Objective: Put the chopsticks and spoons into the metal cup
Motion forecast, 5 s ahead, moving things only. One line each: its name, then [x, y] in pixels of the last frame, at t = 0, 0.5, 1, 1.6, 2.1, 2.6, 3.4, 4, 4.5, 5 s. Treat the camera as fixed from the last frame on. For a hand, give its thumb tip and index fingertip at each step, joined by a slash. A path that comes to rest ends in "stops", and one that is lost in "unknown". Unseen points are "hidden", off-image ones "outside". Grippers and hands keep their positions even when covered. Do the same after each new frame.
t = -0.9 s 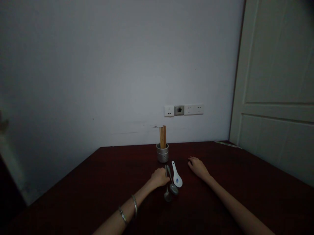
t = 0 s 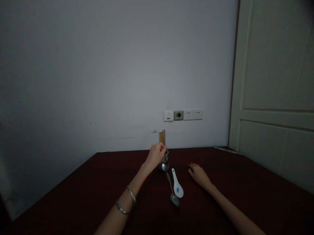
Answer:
long thin metal spoon: [165, 155] [167, 156] [167, 158] [170, 163] [170, 147] [166, 145] [162, 145] [155, 141] [154, 145] [157, 146]
left hand: [166, 147]/[166, 152] [169, 148]/[168, 153] [168, 150]/[168, 156] [172, 155]/[171, 160] [167, 154]/[167, 155] [168, 149]/[169, 150] [163, 145]/[163, 145] [154, 141]/[154, 141] [154, 141]/[154, 140] [159, 143]/[160, 144]
right hand: [190, 170]/[188, 166] [185, 156]/[184, 153] [170, 135]/[169, 133] [170, 138]/[170, 137] [182, 130]/[183, 130] [181, 131]/[182, 131] [178, 132]/[180, 133] [174, 143]/[175, 143] [161, 165]/[162, 166] [156, 171]/[156, 172]

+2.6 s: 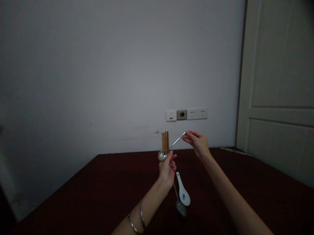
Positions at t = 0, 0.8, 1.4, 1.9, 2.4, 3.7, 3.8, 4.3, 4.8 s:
long thin metal spoon: [171, 148] [165, 148] [158, 144] [157, 148] [161, 149] [161, 138] [160, 140] [161, 144] [162, 148]
left hand: [173, 152]/[173, 153] [167, 148]/[167, 148] [157, 143]/[157, 143] [157, 143]/[158, 143] [163, 146]/[164, 147] [162, 134]/[161, 135] [162, 136]/[161, 136] [162, 143]/[161, 143] [163, 147]/[162, 148]
right hand: [186, 132]/[187, 132] [183, 134]/[185, 134] [180, 145]/[181, 146] [166, 170]/[167, 170] [160, 176]/[160, 177] [208, 159]/[208, 157] stops

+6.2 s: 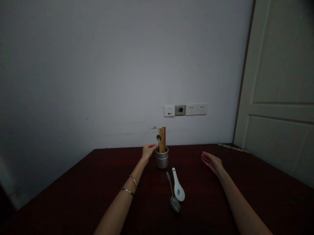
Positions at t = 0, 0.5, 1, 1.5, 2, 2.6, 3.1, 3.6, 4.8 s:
wide metal spoon: [173, 195] [173, 195] [173, 195] [173, 195] [173, 195] [173, 193] [172, 193] [173, 193] [167, 164]
left hand: [158, 146]/[158, 146] [145, 154]/[145, 157] [143, 157]/[144, 161] [143, 158]/[144, 162] [143, 158]/[144, 162] [143, 158]/[144, 162] [143, 158]/[144, 162] [142, 158]/[144, 162] [140, 148]/[142, 151]
right hand: [204, 154]/[204, 153] [202, 156]/[203, 154] [201, 156]/[200, 156] [184, 160]/[184, 162] [172, 180]/[173, 183] [171, 186]/[171, 180] [171, 187]/[171, 185] [171, 186]/[171, 186] [164, 156]/[168, 161]

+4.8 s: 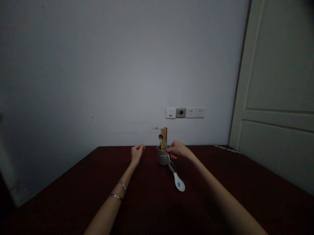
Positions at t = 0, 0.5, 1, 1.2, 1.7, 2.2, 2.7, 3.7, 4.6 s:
wide metal spoon: [169, 159] [169, 153] [170, 148] [170, 145] [166, 149] [164, 165] [164, 166] [164, 138] [162, 146]
left hand: [144, 145]/[146, 148] [167, 169]/[163, 171] [167, 161]/[166, 165] [162, 154]/[161, 157] [154, 141]/[156, 143] [162, 146]/[162, 148] [163, 147]/[163, 150] [141, 152]/[141, 157] [140, 153]/[141, 158]
right hand: [166, 152]/[170, 156] [168, 145]/[171, 151] [171, 142]/[172, 147] [173, 141]/[173, 146] [176, 146]/[178, 152] [165, 149]/[165, 150] [164, 150]/[164, 152] [168, 129]/[168, 131] [165, 142]/[165, 143]

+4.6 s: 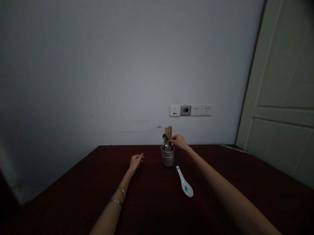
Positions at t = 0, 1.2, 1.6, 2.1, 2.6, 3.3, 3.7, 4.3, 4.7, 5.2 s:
white ceramic spoon: [185, 184] [185, 184] [185, 184] [185, 184] [184, 182] [185, 185] [182, 171] [168, 163] stops
left hand: [143, 153]/[144, 158] [144, 154]/[144, 159] [144, 154]/[144, 158] [168, 150]/[167, 154] [181, 168]/[179, 170] [186, 165]/[180, 171] [182, 153]/[179, 159] [165, 145]/[162, 151] stops
right hand: [169, 141]/[170, 143] [177, 141]/[178, 143] [187, 164]/[188, 166] [189, 168]/[189, 170] [189, 169]/[188, 170] [189, 169]/[188, 170] [189, 169]/[188, 170] [188, 169]/[188, 171] [175, 172]/[174, 174] [171, 173]/[173, 179]

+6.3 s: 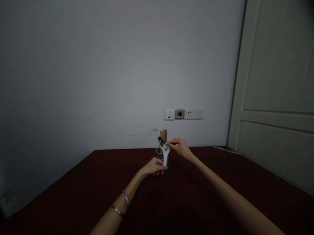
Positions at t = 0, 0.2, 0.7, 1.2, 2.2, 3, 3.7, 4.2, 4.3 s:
white ceramic spoon: [166, 153] [166, 154] [168, 138] [165, 145] [165, 151] stops
left hand: [167, 168]/[165, 171] [169, 169]/[167, 173] [156, 155]/[154, 153] [165, 158]/[155, 146] [167, 160]/[159, 147] [166, 159]/[160, 148] [166, 159]/[158, 147] [157, 167]/[153, 154] [152, 168]/[148, 157]
right hand: [168, 144]/[167, 145] [166, 144]/[165, 147] [170, 131]/[169, 132] [167, 137]/[165, 139] [166, 145]/[165, 146] [166, 148]/[165, 148] [170, 146]/[169, 146] [182, 155]/[181, 154] [185, 162]/[185, 159]

